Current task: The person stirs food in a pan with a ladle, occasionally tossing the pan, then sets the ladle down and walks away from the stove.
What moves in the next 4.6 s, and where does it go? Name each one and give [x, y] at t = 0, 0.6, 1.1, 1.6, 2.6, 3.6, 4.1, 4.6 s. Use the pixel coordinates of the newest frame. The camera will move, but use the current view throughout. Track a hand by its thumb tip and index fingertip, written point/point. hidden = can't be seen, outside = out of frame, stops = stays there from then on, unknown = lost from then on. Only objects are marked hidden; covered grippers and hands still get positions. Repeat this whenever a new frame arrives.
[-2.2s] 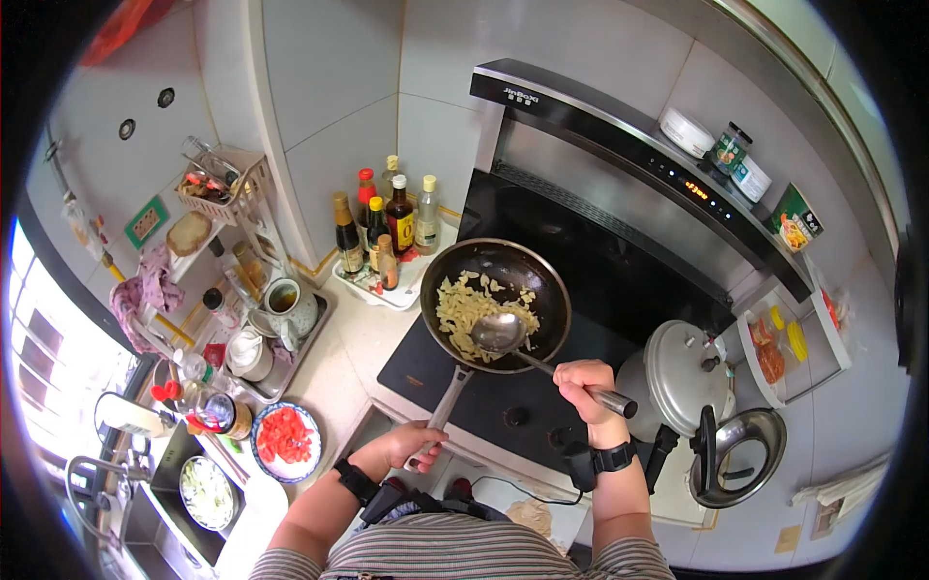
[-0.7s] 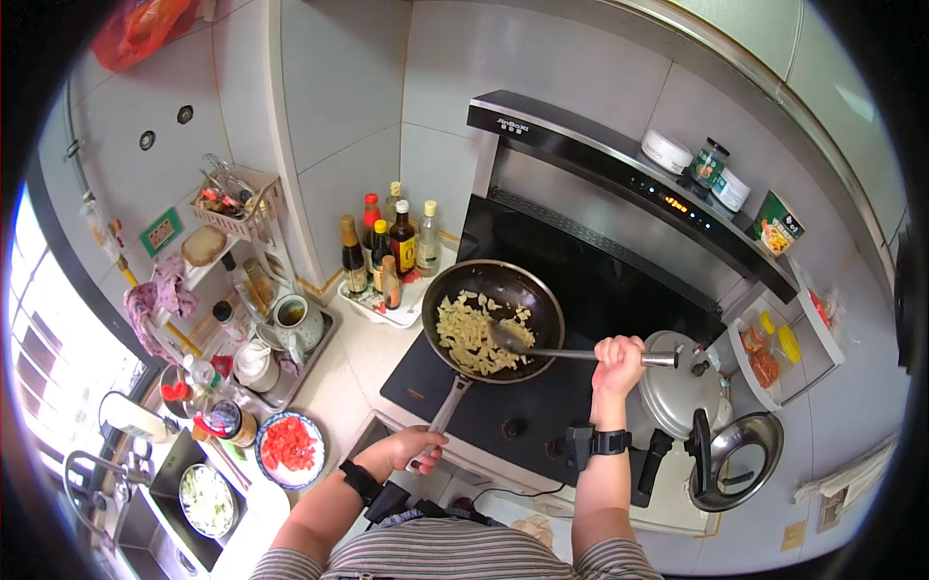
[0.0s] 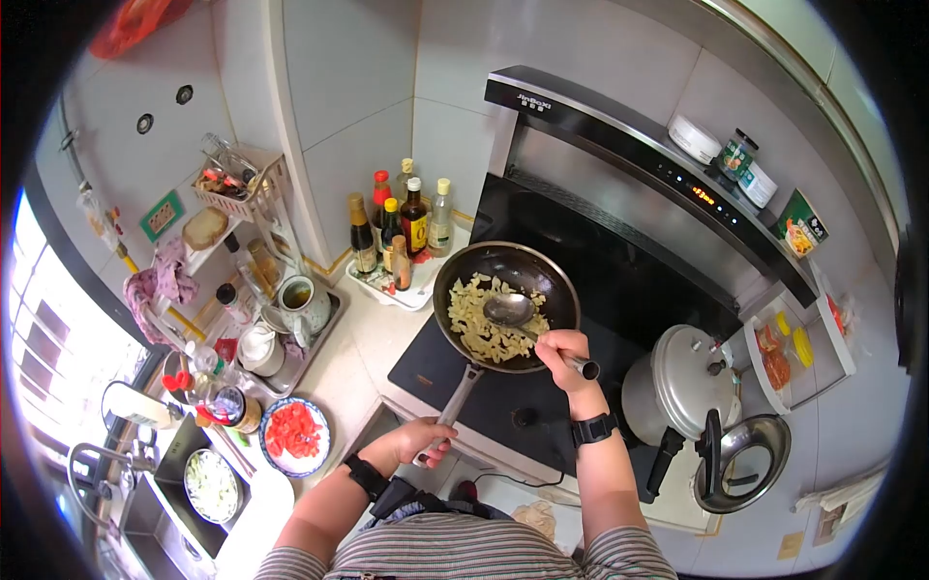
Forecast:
metal ladle: [540, 339] [572, 346] [567, 361] [582, 360] [584, 353] [576, 359] [569, 348] [548, 392]
right hand: [539, 347]/[554, 358] [600, 340]/[611, 361] [587, 368]/[604, 378] [632, 342]/[646, 359] [636, 329]/[650, 348] [610, 350]/[625, 369] [606, 327]/[602, 342] [586, 421]/[575, 410]

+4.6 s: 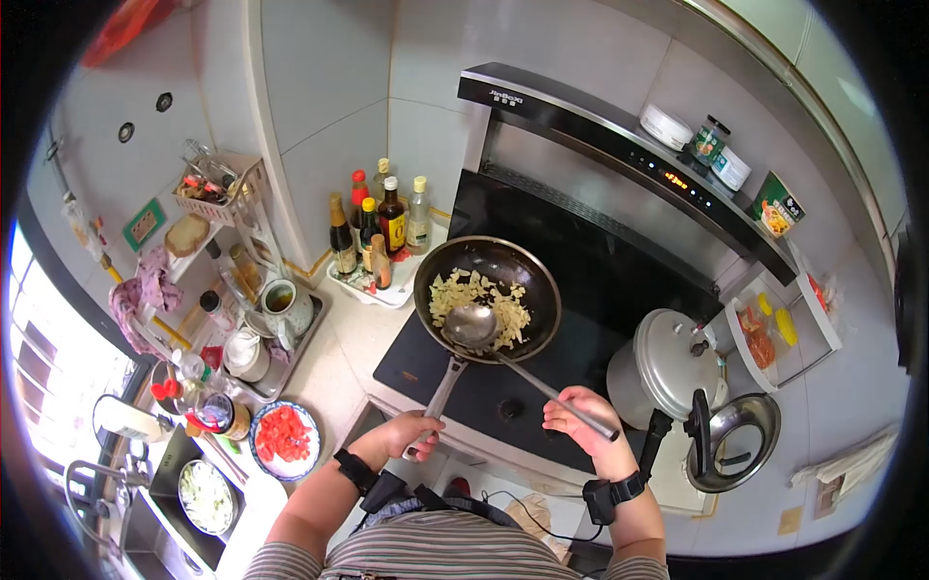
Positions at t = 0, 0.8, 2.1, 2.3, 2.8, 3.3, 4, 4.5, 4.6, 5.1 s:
metal ladle: [531, 378] [543, 348] [539, 361] [534, 383] [518, 359] [528, 354] [568, 339] [536, 385] [532, 373] [524, 362]
right hand: [572, 405]/[560, 395] [534, 408]/[547, 378] [595, 451]/[588, 416] [578, 447]/[570, 416] [554, 424]/[551, 395] [540, 409]/[547, 383] [601, 404]/[595, 375] [585, 449]/[577, 418] [568, 432]/[564, 404] [562, 423]/[558, 395]

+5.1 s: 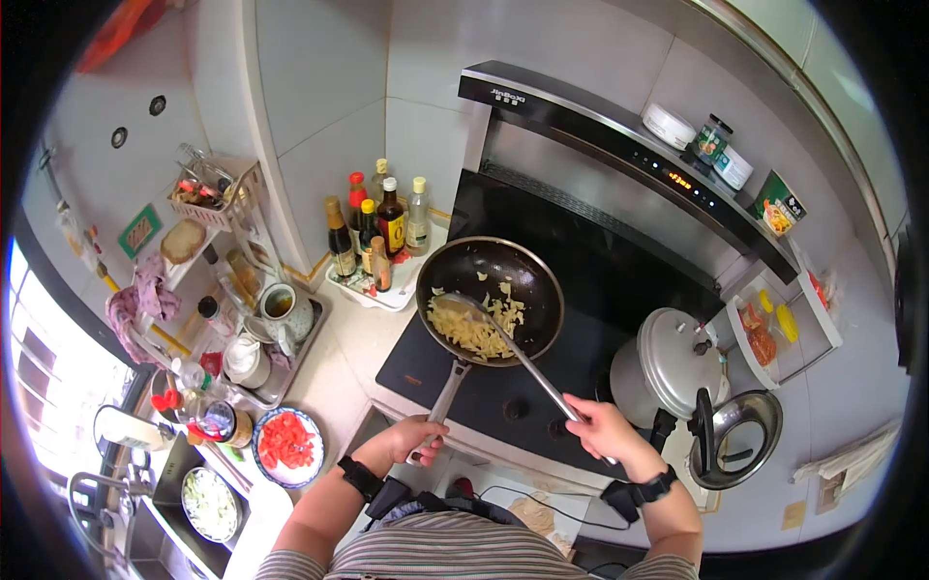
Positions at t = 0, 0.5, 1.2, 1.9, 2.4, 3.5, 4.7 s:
metal ladle: [530, 365] [540, 359] [566, 348] [558, 372] [577, 375] [538, 339] [552, 370]
right hand: [568, 426]/[564, 397] [552, 413]/[559, 388] [602, 413]/[598, 383] [589, 437]/[586, 407] [635, 424]/[624, 397] [548, 398]/[552, 375] [587, 426]/[585, 402]

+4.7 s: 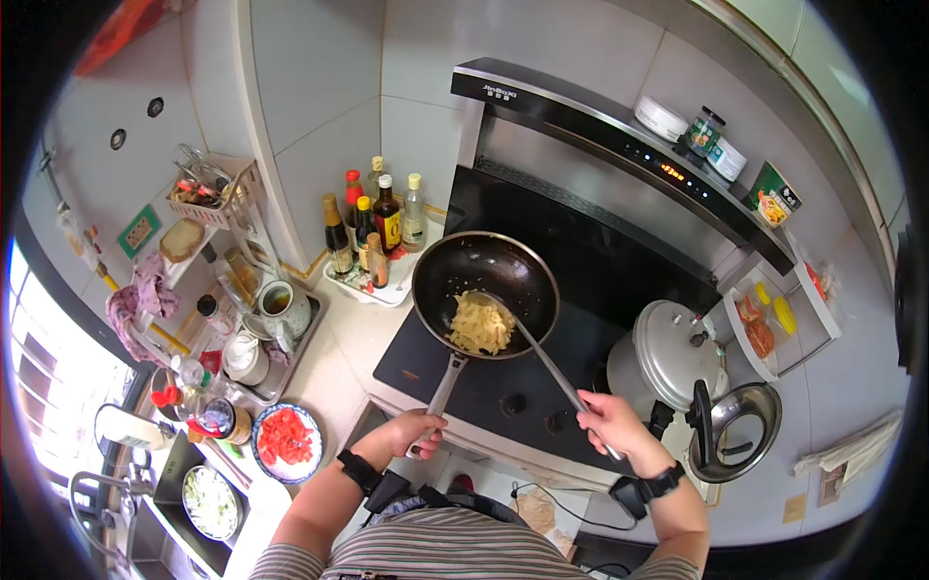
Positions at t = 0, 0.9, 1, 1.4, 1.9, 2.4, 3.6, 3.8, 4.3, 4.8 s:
metal ladle: [547, 361] [530, 363] [543, 351] [540, 342] [517, 322] [567, 336] [559, 362] [542, 378] [568, 360] [561, 361]
right hand: [583, 417]/[580, 393] [570, 417]/[565, 392] [563, 409]/[562, 385] [544, 390]/[549, 370] [527, 364]/[530, 346] [592, 401]/[593, 375] [595, 419]/[592, 395] [593, 424]/[583, 404] [612, 408]/[603, 384] [602, 404]/[594, 384]

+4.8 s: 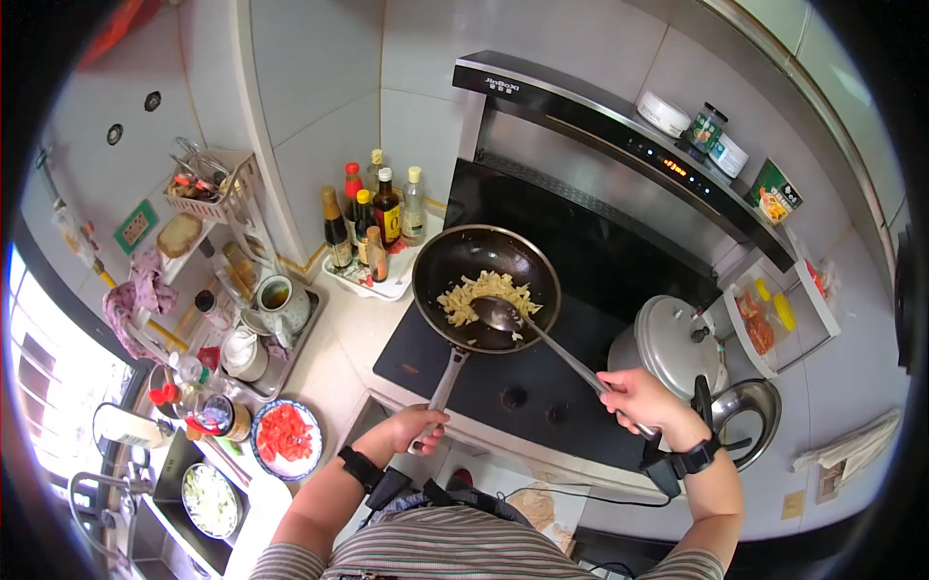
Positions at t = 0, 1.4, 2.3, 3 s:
metal ladle: [565, 355] [530, 346] [518, 533] hidden
left hand: [448, 418]/[439, 424] [344, 451]/[355, 459] outside unknown
right hand: [606, 399]/[597, 379] [548, 394]/[550, 373] outside unknown

